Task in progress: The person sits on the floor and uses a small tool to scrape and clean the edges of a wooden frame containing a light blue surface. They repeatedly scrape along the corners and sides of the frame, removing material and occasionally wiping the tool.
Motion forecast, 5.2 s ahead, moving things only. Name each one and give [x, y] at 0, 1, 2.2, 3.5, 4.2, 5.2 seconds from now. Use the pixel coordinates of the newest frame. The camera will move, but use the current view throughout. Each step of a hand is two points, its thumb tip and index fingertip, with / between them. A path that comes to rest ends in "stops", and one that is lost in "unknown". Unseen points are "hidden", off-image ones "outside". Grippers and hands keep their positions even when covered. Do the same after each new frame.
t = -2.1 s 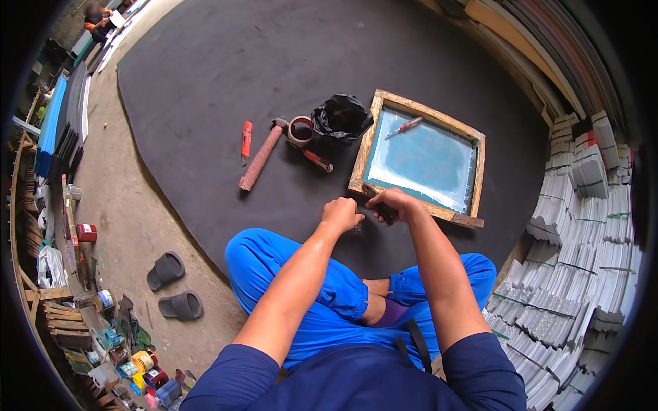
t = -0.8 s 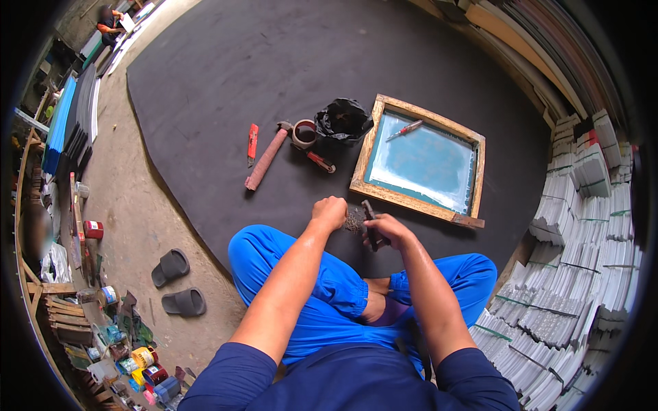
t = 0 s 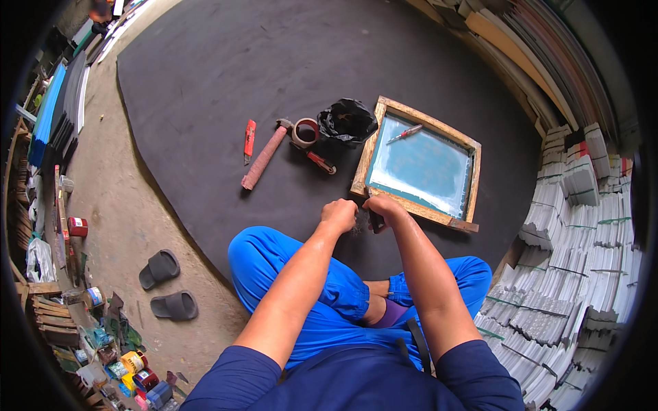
black-handled pliers: [372, 214] [363, 214] [418, 233] [423, 243] stops
container lined with a black plastic bag: [347, 122] [347, 122] [347, 122] [350, 121] [314, 156] [327, 186]
left hand: [353, 219]/[356, 213] [351, 208]/[350, 203] [339, 233]/[329, 218] [338, 136]/[329, 146] [291, 159]/[294, 153] [300, 183]/[299, 178]
right hand: [365, 207]/[367, 211] [359, 226]/[358, 229] [399, 236]/[415, 226] [351, 235]/[367, 209] [320, 236]/[316, 213] [341, 225]/[345, 208]

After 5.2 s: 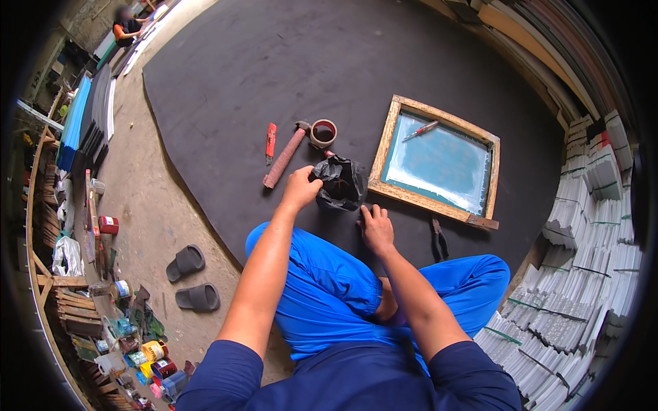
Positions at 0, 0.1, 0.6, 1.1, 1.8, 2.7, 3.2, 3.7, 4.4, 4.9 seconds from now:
small pile of metal staples: hidden hidden [363, 218] [372, 220] [337, 184] hidden hidden hidden hidden hidden
left hand: [316, 182]/[316, 178] [317, 182]/[317, 178] [319, 187]/[318, 182] [323, 181]/[312, 173] [325, 188]/[319, 181] stops
right hand: [360, 223]/[363, 206] [360, 224]/[363, 208] [363, 224]/[366, 215] [372, 223]/[372, 218] [337, 183]/[338, 181] [356, 185]/[353, 179] [378, 229]/[382, 212] [371, 234]/[369, 218] [373, 238]/[374, 224] [372, 229]/[368, 224]

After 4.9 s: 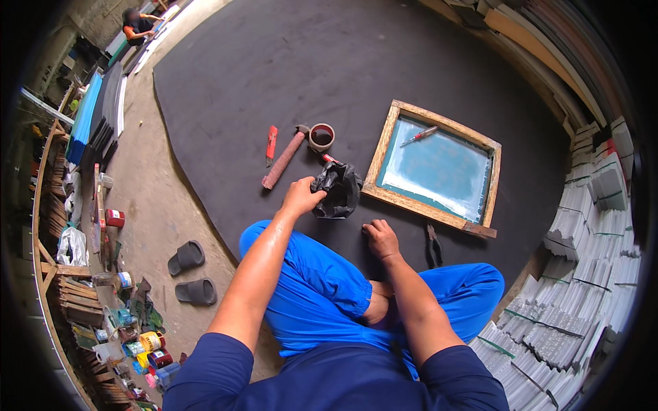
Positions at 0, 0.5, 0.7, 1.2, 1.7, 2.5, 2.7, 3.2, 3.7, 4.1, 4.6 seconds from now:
right hand: [368, 233]/[365, 227] [371, 228]/[372, 226] [372, 217]/[375, 216] [346, 192]/[347, 192] [371, 210]/[366, 201] [375, 232]/[372, 225] [372, 230]/[371, 226] [371, 225]/[375, 224] [366, 194]/[369, 194] [348, 192]/[348, 189] [373, 224]/[377, 222]

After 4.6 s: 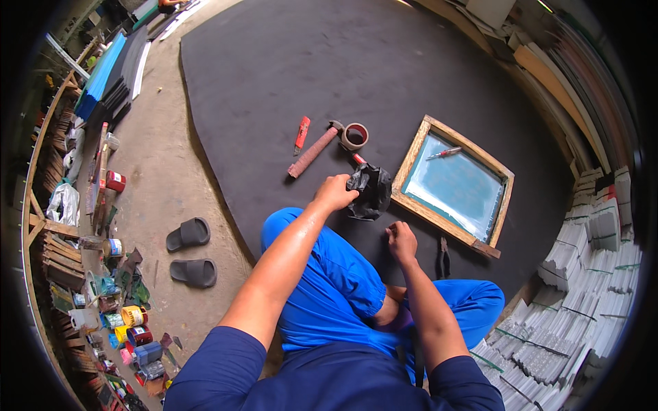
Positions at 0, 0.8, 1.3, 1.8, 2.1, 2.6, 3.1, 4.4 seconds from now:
black-handled pliers: [443, 258] [443, 258] [443, 258] [443, 258] [443, 258] [449, 252] [424, 216] [363, 199]
container lined with a black plastic bag: [368, 192] [369, 191] [362, 189] [337, 167] [338, 154] stops
left hand: [354, 193]/[349, 185] [356, 192]/[349, 184] [345, 184]/[341, 180] [318, 161]/[309, 159] [332, 161]/[311, 147] [381, 201]/[377, 188] [385, 212]/[378, 202] [369, 202]/[361, 199]
right hand: [388, 230]/[392, 229] [390, 204]/[393, 204] [382, 186]/[387, 172] [364, 165]/[370, 151] [395, 206]/[409, 199] [437, 247]/[444, 242] [416, 219]/[424, 198] [408, 185]/[406, 175]

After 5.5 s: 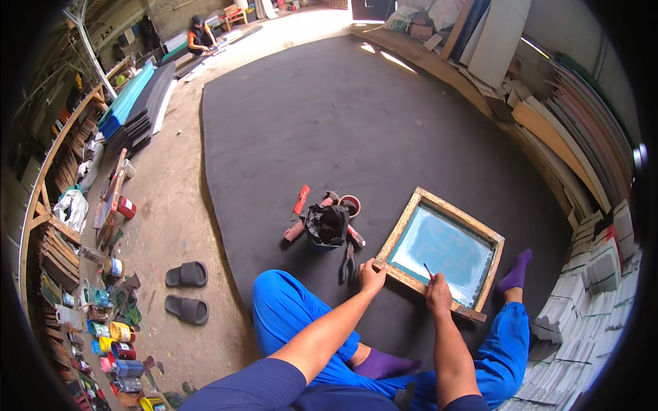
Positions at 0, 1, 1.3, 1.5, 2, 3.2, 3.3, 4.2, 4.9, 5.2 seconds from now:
red-handled screwdriver: [430, 274] [395, 279] [378, 275] [383, 290] [373, 297] hidden hidden [364, 298] [375, 298] [388, 295]
wooden frame with light blue screen: [441, 252] [421, 273] [422, 274] [414, 273] stops
left hand: [387, 267]/[373, 260] [360, 285]/[351, 274] [360, 293]/[349, 274] [360, 294]/[348, 275] [362, 304]/[352, 282] [362, 309]/[354, 287] [361, 309]/[354, 287] [356, 305]/[353, 284] [359, 302]/[354, 283] [370, 299]/[355, 289]
right hand: [431, 281]/[436, 280] [392, 286]/[400, 283] [377, 279]/[383, 274] [380, 290]/[383, 281] [377, 302]/[378, 293] [371, 306]/[371, 299] [370, 307]/[371, 300] [368, 303]/[368, 292] [376, 304]/[377, 293] [393, 302]/[393, 295]

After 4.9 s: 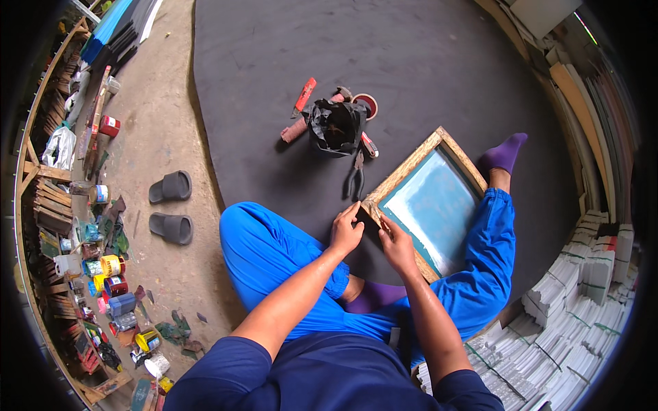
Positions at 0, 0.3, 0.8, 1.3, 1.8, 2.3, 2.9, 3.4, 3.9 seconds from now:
red-handled screwdriver: [383, 225] [397, 224] [399, 220] [375, 227] [377, 233] [376, 234] [372, 224] stops
right hand: [381, 230]/[383, 217] [399, 230]/[401, 222] [400, 229]/[403, 219] [380, 241]/[379, 225] [375, 237]/[376, 224] [381, 235]/[377, 224] [372, 232]/[374, 221] [374, 239]/[378, 226] [374, 234]/[377, 221]

